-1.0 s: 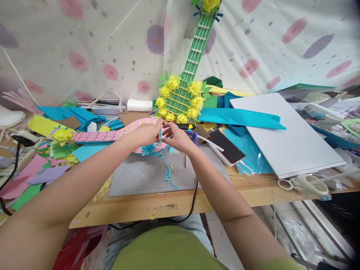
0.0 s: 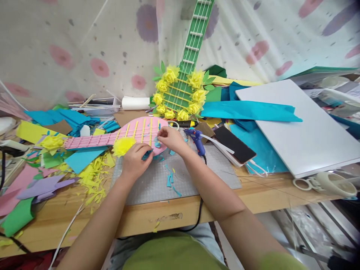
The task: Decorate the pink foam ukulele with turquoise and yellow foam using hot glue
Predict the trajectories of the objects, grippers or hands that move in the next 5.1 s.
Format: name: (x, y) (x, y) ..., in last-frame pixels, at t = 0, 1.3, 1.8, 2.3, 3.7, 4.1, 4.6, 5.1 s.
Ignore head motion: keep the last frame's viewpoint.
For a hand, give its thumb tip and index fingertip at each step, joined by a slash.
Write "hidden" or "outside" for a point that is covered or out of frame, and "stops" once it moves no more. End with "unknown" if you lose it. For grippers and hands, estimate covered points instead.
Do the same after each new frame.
small turquoise strip: (158, 144) (150, 152) (150, 151) (151, 151) (155, 145) (155, 145) hidden hidden
left hand: (152, 151)/(153, 150) (147, 157)/(150, 155) (147, 156)/(149, 155) (147, 156)/(149, 155) (138, 143)/(139, 138) (147, 137)/(150, 133) (167, 144)/(170, 142) (166, 141)/(167, 142)
right hand: (160, 139)/(158, 137) (155, 147)/(154, 147) (153, 149)/(153, 149) (157, 150)/(153, 148) (170, 144)/(169, 145) (231, 146)/(229, 139) (236, 146)/(231, 141) (228, 148)/(226, 147)

